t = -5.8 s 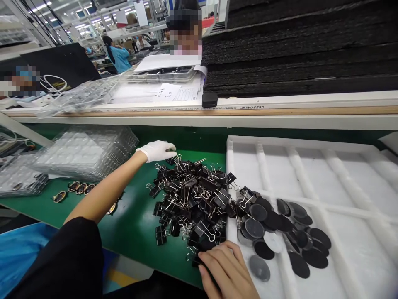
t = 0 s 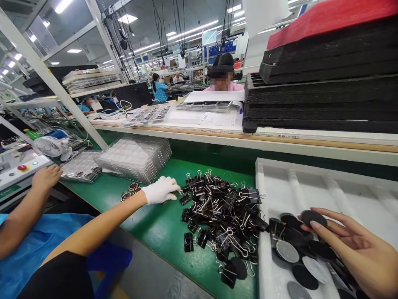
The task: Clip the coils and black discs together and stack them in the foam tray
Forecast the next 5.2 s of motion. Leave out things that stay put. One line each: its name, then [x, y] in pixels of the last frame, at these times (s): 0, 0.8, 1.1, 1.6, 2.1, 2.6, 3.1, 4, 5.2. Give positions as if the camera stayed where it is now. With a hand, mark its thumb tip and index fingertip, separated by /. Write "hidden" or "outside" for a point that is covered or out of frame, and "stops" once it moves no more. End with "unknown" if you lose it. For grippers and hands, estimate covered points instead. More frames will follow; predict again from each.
copper coil ring: hidden [209, 188] [245, 179] [254, 174] [250, 183] [251, 182] [260, 180] [254, 201] [243, 204]
black disc: [314, 219] [267, 198] [263, 189] [255, 175] [251, 183] [252, 182] [261, 181] [255, 204] hidden
left hand: [190, 199]/[192, 193] [223, 181]/[223, 176] [265, 173]/[258, 166] [262, 171]/[261, 161] [268, 178]/[256, 188] [265, 190]/[255, 190] [250, 200]/[235, 200] [235, 182]/[222, 182] [240, 173]/[232, 176]
right hand: [324, 221]/[325, 211] [286, 202]/[280, 196] [275, 171]/[264, 169] [268, 179]/[259, 175] [276, 192]/[267, 182] [264, 192]/[259, 181] [273, 186]/[271, 179] [271, 213]/[264, 208] [260, 211]/[253, 213]

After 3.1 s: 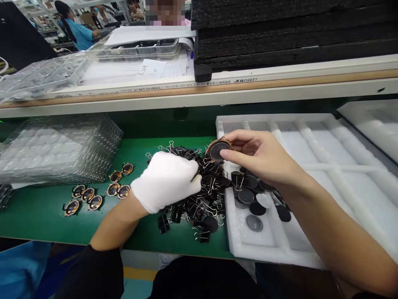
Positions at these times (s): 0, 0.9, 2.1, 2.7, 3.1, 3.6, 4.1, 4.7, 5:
copper coil ring: [219, 150] [215, 179] [205, 182] [207, 186] [215, 165] [233, 137] [258, 119] [225, 172] [219, 165]
black disc: [220, 151] [216, 181] hidden [209, 189] [216, 166] [234, 138] [261, 121] [227, 173] [220, 165]
black binder clip: hidden [181, 159] [183, 148] [196, 167] [207, 145] [214, 149] [243, 134] [215, 158] [206, 156]
black binder clip: hidden hidden hidden hidden hidden [219, 156] [255, 138] [241, 157] [235, 165]
left hand: [213, 173]/[197, 180] [191, 161]/[176, 166] [195, 148]/[187, 154] [210, 144]/[204, 163] [224, 156]/[195, 168] [220, 165]/[197, 169] [219, 151]/[206, 166] [202, 158]/[199, 164] [210, 163]/[210, 157]
right hand: [233, 155]/[230, 146] [234, 187]/[226, 183] [224, 183]/[218, 188] [224, 193]/[215, 185] [233, 171]/[227, 160] [250, 138]/[249, 137] [269, 117]/[267, 123] [232, 181]/[231, 180] [225, 171]/[219, 171]

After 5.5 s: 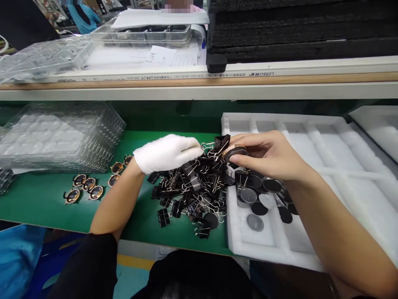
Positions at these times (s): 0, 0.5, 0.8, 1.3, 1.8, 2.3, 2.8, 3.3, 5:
copper coil ring: [236, 154] [237, 156] [247, 149] [252, 165] [234, 152] [231, 149] [244, 116] stops
black disc: [236, 154] [238, 156] [248, 149] [254, 166] [234, 150] [232, 151] [244, 117] stops
black binder clip: [222, 144] [222, 146] [265, 147] [266, 164] [255, 156] [246, 149] hidden hidden [248, 119]
black binder clip: hidden hidden [223, 151] [240, 170] [228, 152] [226, 150] [237, 116] stops
left hand: [218, 153]/[212, 157] [231, 158]/[204, 162] [225, 161]/[200, 164] [237, 177]/[215, 177] [241, 141]/[230, 170] [241, 156]/[235, 146] [226, 153]/[222, 148] [226, 156]/[221, 154] [146, 195]/[142, 184]
right hand: [243, 160]/[240, 158] [245, 162]/[239, 159] [258, 156]/[258, 148] [267, 182]/[263, 178] [267, 144]/[252, 149] [255, 159]/[247, 152] [260, 119]/[260, 114] [257, 118]/[255, 115] [240, 191]/[231, 174]

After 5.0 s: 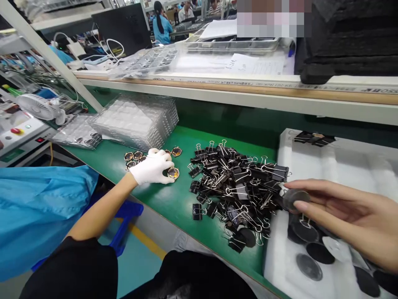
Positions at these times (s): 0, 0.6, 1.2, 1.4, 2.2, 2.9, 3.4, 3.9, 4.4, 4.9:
copper coil ring: [172, 173] [264, 187] [299, 164] [301, 172] [276, 189] [284, 186] [304, 158] [302, 158] [327, 148] [280, 171]
black disc: [296, 200] [268, 187] [301, 165] [303, 174] [278, 192] [287, 190] [306, 160] [304, 159] [333, 150] [282, 173]
black binder clip: hidden hidden hidden [239, 153] [260, 181] [263, 174] [289, 154] [291, 151] [315, 158] [285, 150]
black binder clip: hidden hidden hidden hidden hidden hidden [292, 161] [296, 158] [329, 166] [279, 160]
left hand: [189, 179]/[186, 169] [289, 199]/[281, 179] [259, 178]/[247, 170] [271, 167]/[260, 165] [288, 171]/[259, 167] [283, 194]/[256, 176] [304, 169]/[273, 172] [308, 169]/[282, 175] [278, 170]/[268, 157] [292, 140]/[271, 154]
right hand: [306, 207]/[295, 186] [302, 197]/[306, 179] [336, 165]/[327, 157] [336, 178]/[329, 168] [303, 198]/[296, 191] [309, 196]/[305, 195] [342, 161]/[341, 155] [336, 161]/[327, 156] [362, 149]/[339, 147] [315, 178]/[306, 165]

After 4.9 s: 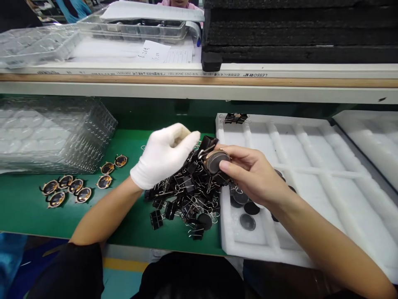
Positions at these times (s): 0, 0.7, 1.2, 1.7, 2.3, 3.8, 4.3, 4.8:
copper coil ring: [216, 161] [226, 158] [230, 163] [234, 162] [224, 149] [236, 125] stops
black disc: [218, 163] [227, 159] [231, 164] [234, 163] [225, 152] [235, 127] stops
black binder clip: [208, 144] hidden hidden hidden [236, 152] [242, 128] stops
black binder clip: hidden [205, 150] [219, 163] [221, 163] [213, 150] [227, 126] stops
copper coil ring: [104, 181] [104, 181] [104, 181] [104, 181] [104, 181] hidden [92, 192] [127, 188]
left hand: [211, 133]/[200, 149] [217, 157]/[192, 163] [221, 167]/[200, 173] [225, 164]/[205, 171] [225, 150]/[226, 146] [183, 155]/[185, 145] [124, 186]/[114, 178] [155, 190]/[145, 164]
right hand: [232, 164]/[225, 154] [238, 160]/[231, 157] [243, 168]/[232, 157] [243, 165]/[230, 156] [236, 166]/[234, 132] [261, 137]/[265, 131] [266, 181]/[257, 175] unknown

